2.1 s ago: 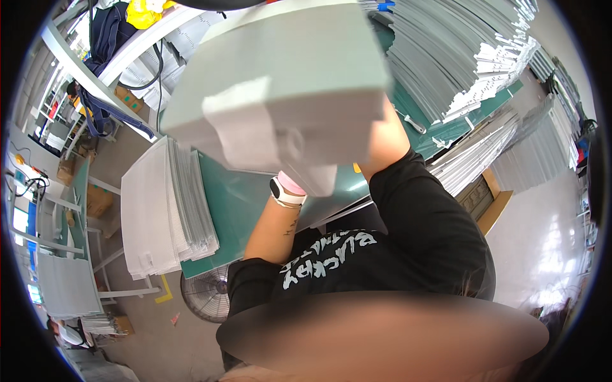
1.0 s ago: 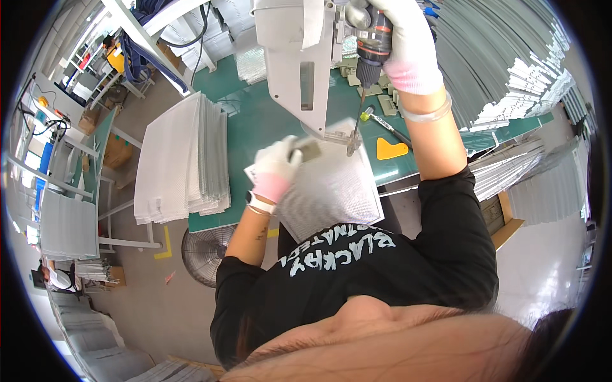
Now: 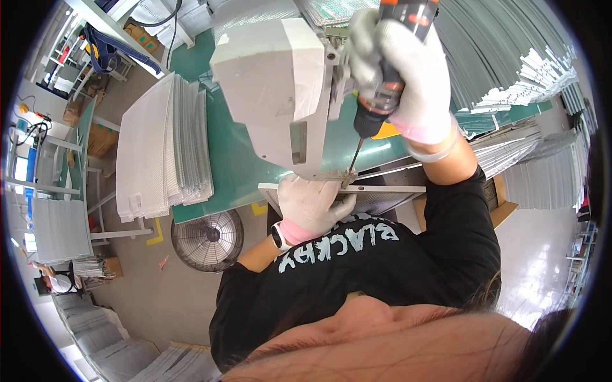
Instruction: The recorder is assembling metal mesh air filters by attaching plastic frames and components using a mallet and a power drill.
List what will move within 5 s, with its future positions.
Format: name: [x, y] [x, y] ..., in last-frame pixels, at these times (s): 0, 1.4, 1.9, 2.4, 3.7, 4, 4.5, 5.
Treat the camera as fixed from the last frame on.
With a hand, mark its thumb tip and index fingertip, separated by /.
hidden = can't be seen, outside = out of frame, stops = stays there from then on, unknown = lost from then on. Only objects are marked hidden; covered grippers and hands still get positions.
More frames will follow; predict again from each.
orange power drill with gray screw feeder: [335, 81] [384, 102] [363, 50] hidden outside stops
framed metal mesh filter: [359, 198] [363, 200] [352, 191] [303, 111] hidden hidden hidden hidden
notched metal mesh sheet: [143, 150] [143, 150] [143, 150] [143, 150] [138, 149] [148, 143] [203, 97] [285, 128]
left hand: [350, 195]/[345, 179] [355, 198]/[362, 176] [344, 182]/[335, 171] [267, 31]/[254, 35] [157, 203]/[130, 203] [165, 195]/[139, 194] [195, 217]/[156, 183] [286, 166]/[267, 145]
right hand: [389, 29]/[368, 47] [414, 111]/[402, 55] outside unknown

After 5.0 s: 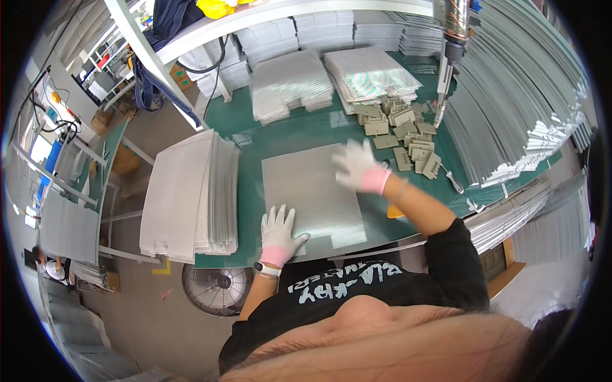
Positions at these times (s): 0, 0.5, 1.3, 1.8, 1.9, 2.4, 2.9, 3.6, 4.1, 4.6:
notched metal mesh sheet: [291, 81] [287, 83] [305, 170] [313, 184] [312, 183] [313, 182] [319, 185] [319, 185] [319, 185] hidden
notched metal mesh sheet: [371, 70] [371, 70] [371, 70] [371, 70] [371, 70] [371, 70] [369, 72] [375, 69] [301, 166] [313, 183]
left hand: [308, 233]/[293, 211] [307, 229]/[292, 205] [287, 228]/[264, 207] [289, 227]/[267, 205] [289, 227]/[268, 206] [289, 227]/[267, 206] [273, 217]/[260, 198] [308, 234]/[303, 214] [286, 213]/[274, 194] [299, 218]/[278, 196]
right hand: [341, 177]/[337, 158] [315, 74]/[313, 62] [366, 218]/[363, 192] [362, 217]/[362, 195] [361, 218]/[361, 196] [362, 219]/[363, 199] [366, 91]/[383, 80] [400, 97]/[426, 80] [378, 200]/[398, 162] [358, 208]/[366, 181]

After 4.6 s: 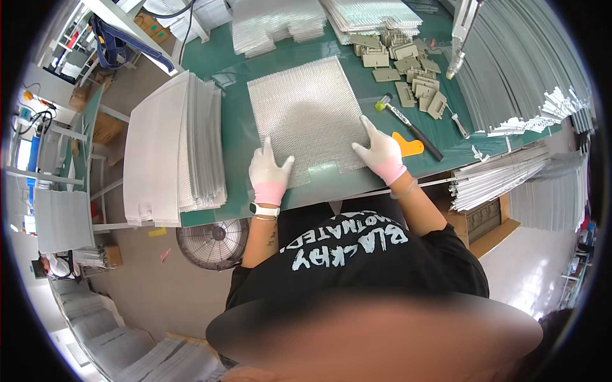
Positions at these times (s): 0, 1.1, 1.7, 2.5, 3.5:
notched metal mesh sheet: [306, 119] [316, 128] [317, 151] [319, 183] [319, 185]
gray plastic latch plate: hidden [430, 105] [395, 148] [335, 212] [335, 212]
left hand: [291, 159]/[266, 137] [289, 166]/[283, 138] [304, 205]/[312, 206] [311, 211]/[322, 207] [323, 214]/[331, 216]
right hand: [356, 146]/[364, 116] [422, 110]/[431, 87] [434, 126]/[440, 105] [343, 205]/[341, 206] [351, 197]/[345, 204]

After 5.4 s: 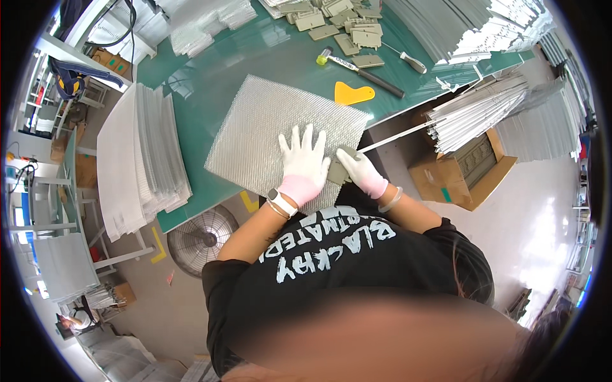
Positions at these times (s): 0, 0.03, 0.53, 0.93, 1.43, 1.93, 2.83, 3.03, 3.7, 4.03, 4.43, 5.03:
notched metal mesh sheet: [282, 138] [283, 139] [281, 143] [284, 143] [282, 117] [279, 113] [260, 93] [260, 93] [260, 93] [247, 93] [245, 73] [240, 86]
gray plastic latch plate: [341, 165] [342, 166] [336, 170] [337, 178] [309, 163] [302, 155] [271, 130] [271, 130] [271, 130] [244, 145] [247, 113] [255, 117]
long bendable aluminum frame strip: [387, 140] [387, 140] [387, 140] [387, 140] [375, 148] [367, 144] [340, 184] [352, 217] [344, 224] [349, 180] [355, 205] [344, 213]
left hand: [327, 157]/[320, 131] [327, 159]/[321, 132] [323, 165]/[320, 140] [325, 170]/[324, 145] [297, 143]/[301, 121] [305, 166]/[301, 136] [187, 212]/[224, 199] [187, 214]/[223, 205] [292, 186]/[296, 172] [283, 129]/[294, 118] [284, 87]/[298, 81] [297, 95]/[314, 86]
right hand: [337, 152]/[332, 156] [336, 154]/[332, 158] [327, 159]/[324, 163] [337, 159]/[330, 164] [333, 172]/[339, 170] [394, 134]/[391, 132] [446, 118]/[432, 116] [521, 124]/[513, 121] [307, 104]/[304, 106] [329, 150]/[323, 124] [330, 144]/[323, 123] [302, 89]/[303, 84]

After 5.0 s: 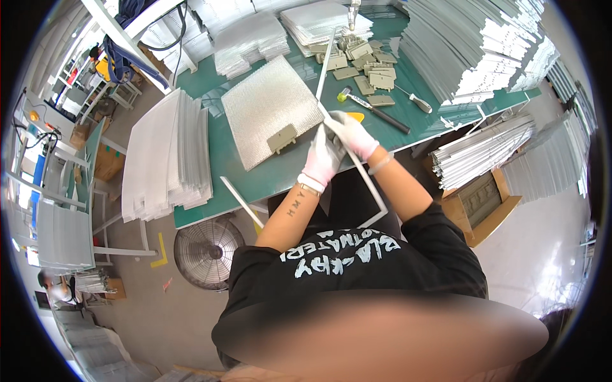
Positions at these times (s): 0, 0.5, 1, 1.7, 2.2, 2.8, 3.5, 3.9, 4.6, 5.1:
notched metal mesh sheet: [274, 110] [266, 112] [279, 112] [261, 51] [252, 16] [258, 48] [256, 43] [273, 73] [280, 111] [276, 119]
gray plastic latch plate: [282, 138] [277, 139] [299, 142] [277, 109] [269, 75] [284, 117] [281, 116] [290, 139] [289, 153] [281, 146]
long bendable aluminum frame strip: [349, 229] [341, 232] [340, 235] [315, 199] [301, 162] [304, 163] [295, 162] [299, 165] [293, 160] [284, 152]
left hand: [320, 125]/[334, 119] [233, 168]/[225, 162] [245, 165]/[237, 144] [200, 136]/[193, 124] [205, 105]/[199, 91] [228, 139]/[216, 130] [201, 118]/[189, 103] [230, 144]/[218, 126] [216, 135]/[209, 122] [185, 127]/[187, 120]
right hand: [325, 120]/[325, 117] [311, 117]/[312, 117] [349, 118]/[343, 116] [355, 74]/[352, 79] [341, 56]/[353, 67] [347, 91]/[342, 79] [349, 70]/[363, 81] [345, 103]/[342, 91] [347, 86]/[343, 73] [348, 61]/[343, 59]

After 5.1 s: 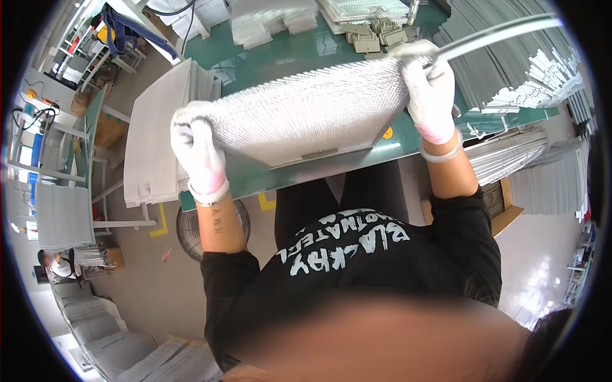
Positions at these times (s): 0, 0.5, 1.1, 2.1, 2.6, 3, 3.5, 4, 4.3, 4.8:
notched metal mesh sheet: [311, 115] [349, 212] [320, 119] [350, 212] [340, 194] [301, 106] [299, 101] [314, 111] [313, 114] [308, 106]
gray plastic latch plate: [319, 154] [321, 148] hidden [316, 151] [316, 144] [310, 135] [316, 143] [329, 145] [322, 149] [317, 150]
long bendable aluminum frame strip: [320, 159] [321, 143] [424, 74] [314, 145] [314, 139] [311, 139] [319, 149] [331, 150] [323, 155] [318, 155]
left hand: [198, 118]/[200, 109] [263, 226]/[318, 191] [231, 186]/[224, 154] [284, 228]/[314, 187] [286, 220]/[301, 195] [217, 126]/[208, 117] [216, 118]/[206, 107] [247, 108]/[236, 86] [240, 96]/[190, 88] [232, 84]/[201, 74]
right hand: [402, 60]/[394, 55] [450, 230]/[434, 195] [410, 75]/[400, 75] [463, 225]/[431, 186] [432, 175]/[425, 156] [386, 61]/[385, 52] [382, 50]/outside [368, 63]/[312, 52] [350, 65]/[288, 56] [341, 61]/[286, 51]

